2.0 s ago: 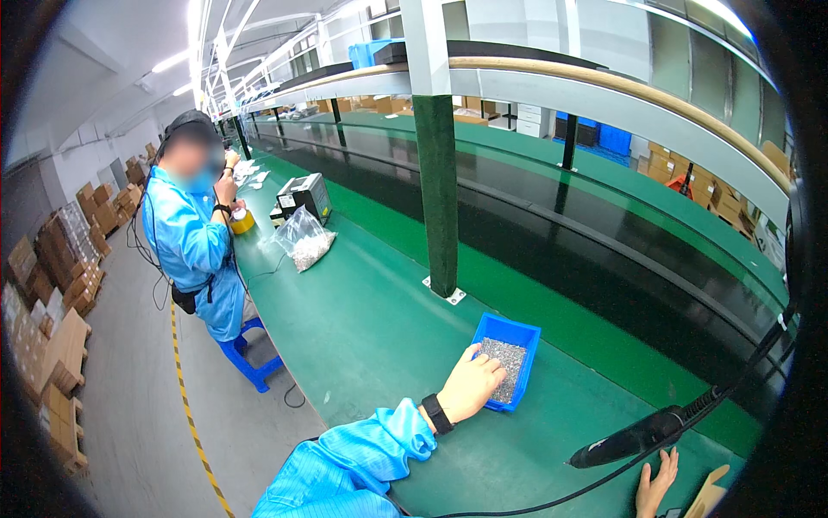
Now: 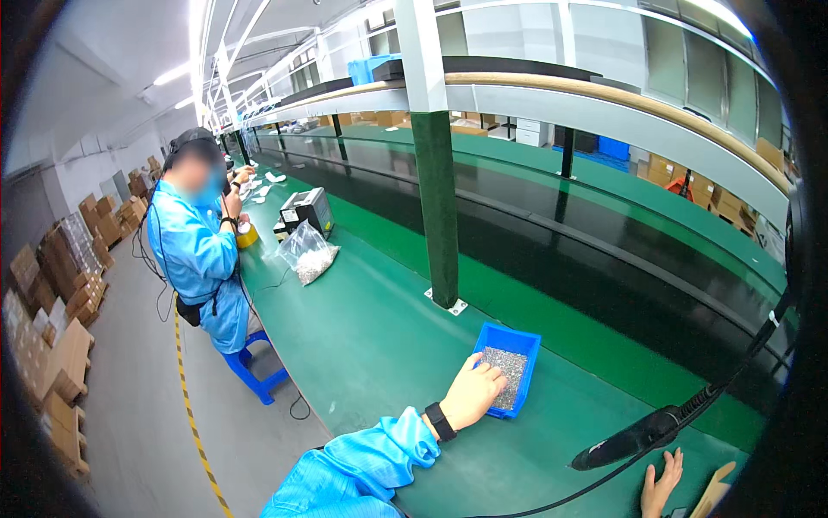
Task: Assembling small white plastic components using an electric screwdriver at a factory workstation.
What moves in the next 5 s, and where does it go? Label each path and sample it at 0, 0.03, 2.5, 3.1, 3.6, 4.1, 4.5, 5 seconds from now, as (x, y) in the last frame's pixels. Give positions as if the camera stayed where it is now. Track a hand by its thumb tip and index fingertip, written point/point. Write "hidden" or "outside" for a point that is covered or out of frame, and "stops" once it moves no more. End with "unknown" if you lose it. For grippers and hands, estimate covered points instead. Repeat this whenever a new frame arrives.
right hand: (654, 466)/(669, 453) (654, 466)/(669, 453) (654, 466)/(670, 452) (654, 466)/(670, 451) (653, 466)/(669, 452) (659, 462)/(683, 445) (677, 462)/(694, 441) (664, 471)/(670, 453)

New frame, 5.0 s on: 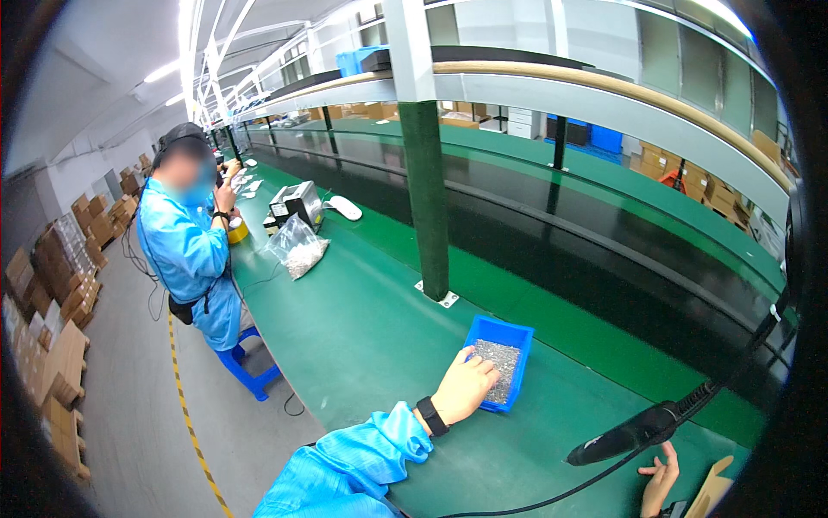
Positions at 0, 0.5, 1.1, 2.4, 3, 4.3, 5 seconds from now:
left hand: (491, 383)/(492, 381) (486, 381)/(488, 381) (492, 367)/(493, 364) (496, 371)/(497, 370) (484, 378)/(487, 378) (479, 383)/(478, 379) (483, 380)/(480, 376)
right hand: (661, 465)/(667, 447) (657, 456)/(650, 455) (653, 460)/(649, 454) (653, 457)/(651, 452) (649, 461)/(646, 454) (632, 460)/(630, 451) (635, 458)/(632, 449)

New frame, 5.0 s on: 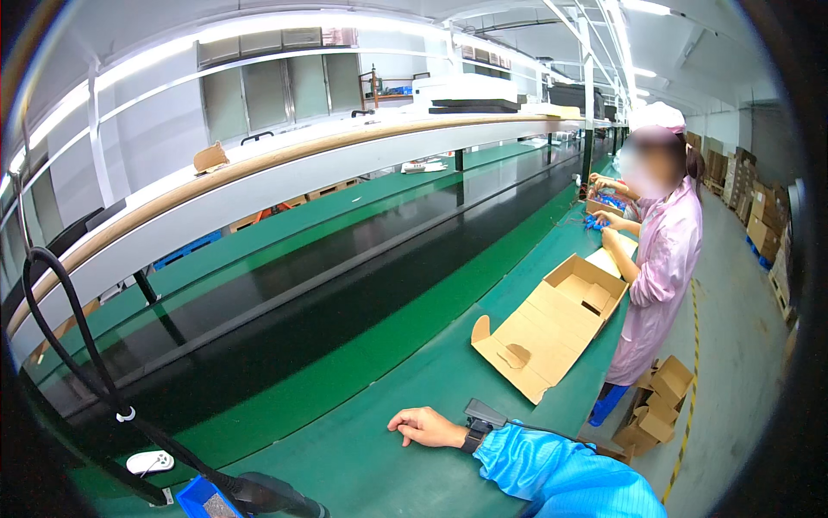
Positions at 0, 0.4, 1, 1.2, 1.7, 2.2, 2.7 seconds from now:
right hand: (400, 429)/(390, 428) (400, 430)/(390, 429) (402, 430)/(391, 430) (410, 427)/(401, 427) (412, 424)/(403, 424) stops

